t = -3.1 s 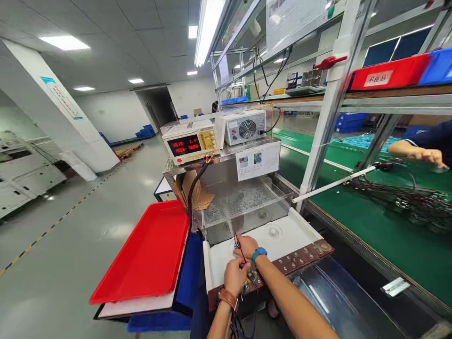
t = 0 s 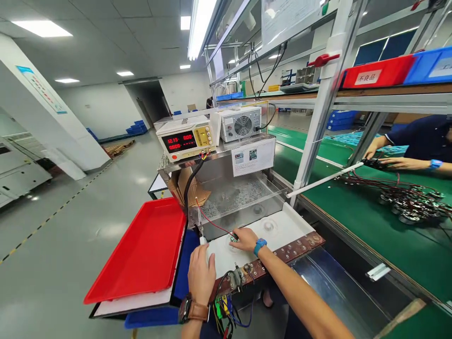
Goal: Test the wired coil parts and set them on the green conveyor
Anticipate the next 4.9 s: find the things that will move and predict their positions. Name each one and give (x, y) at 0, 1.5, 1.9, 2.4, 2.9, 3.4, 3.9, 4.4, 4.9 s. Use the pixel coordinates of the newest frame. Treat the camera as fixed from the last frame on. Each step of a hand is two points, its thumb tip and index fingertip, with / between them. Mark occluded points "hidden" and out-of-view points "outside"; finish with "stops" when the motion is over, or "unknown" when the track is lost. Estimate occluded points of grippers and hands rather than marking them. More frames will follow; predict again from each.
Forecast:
left hand: (212, 252)/(212, 244) (219, 275)/(225, 282) (244, 253)/(246, 254) (246, 251)/(243, 252) (248, 254)/(246, 255) stops

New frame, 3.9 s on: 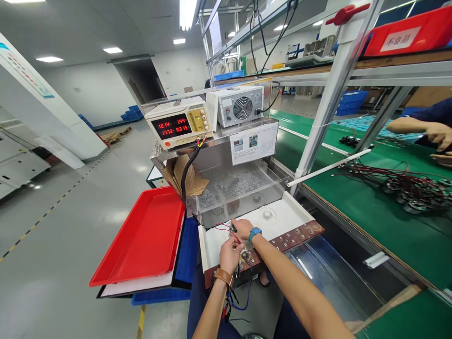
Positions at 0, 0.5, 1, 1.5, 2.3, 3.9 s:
right hand: (231, 233)/(233, 224) (231, 233)/(233, 225) (231, 233)/(234, 224) (231, 233)/(233, 225) (281, 206)/(283, 199) (366, 287)/(374, 263)

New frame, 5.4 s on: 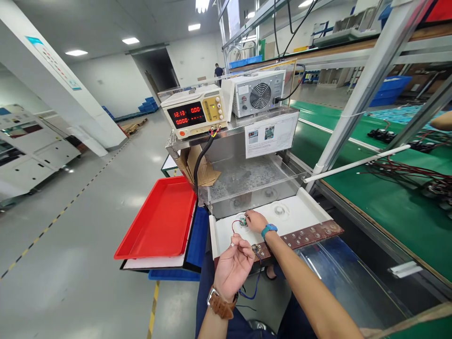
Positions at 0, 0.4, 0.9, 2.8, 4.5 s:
wired coil part: (244, 222) (243, 222) (243, 222) outside hidden
right hand: (247, 217)/(245, 217) (247, 217)/(246, 218) (243, 217)/(245, 217) (445, 208)/outside outside

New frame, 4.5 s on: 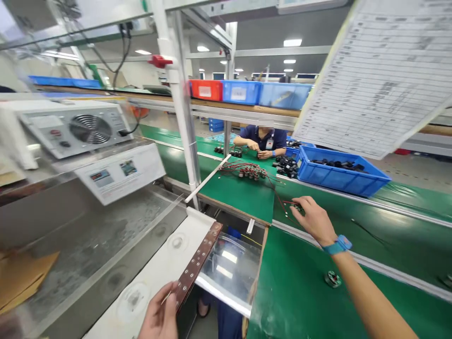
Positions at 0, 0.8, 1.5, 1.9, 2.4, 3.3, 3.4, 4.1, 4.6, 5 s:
wired coil part: (297, 207) (110, 322) (116, 316) (121, 310) (123, 307) (119, 312) (118, 313) (249, 186) hidden hidden
right hand: (294, 209)/(292, 203) (115, 317)/(125, 301) (129, 314)/(131, 299) (129, 312)/(132, 297) (129, 313)/(131, 297) (130, 314)/(130, 302) (128, 314)/(128, 303) (244, 186)/(250, 186) (283, 198)/(284, 195) (326, 227)/(331, 226)

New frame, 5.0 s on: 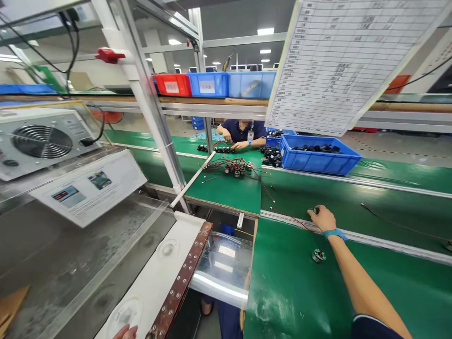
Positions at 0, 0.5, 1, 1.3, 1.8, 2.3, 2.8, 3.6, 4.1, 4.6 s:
wired coil part: (316, 211) (146, 333) outside outside outside outside (109, 335) stops
right hand: (308, 210)/(313, 208) outside/(144, 327) outside/(115, 323) outside/(122, 318) outside/(118, 323) outside/(120, 320) stops

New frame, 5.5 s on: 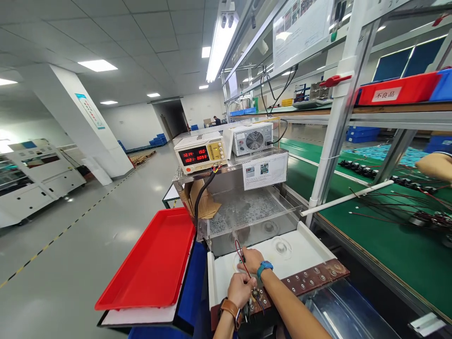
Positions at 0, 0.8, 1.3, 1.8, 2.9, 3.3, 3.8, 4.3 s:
wired coil part: (242, 257) (385, 233) hidden hidden hidden hidden hidden hidden
right hand: (241, 265)/(243, 255) (370, 227)/(380, 233) outside unknown

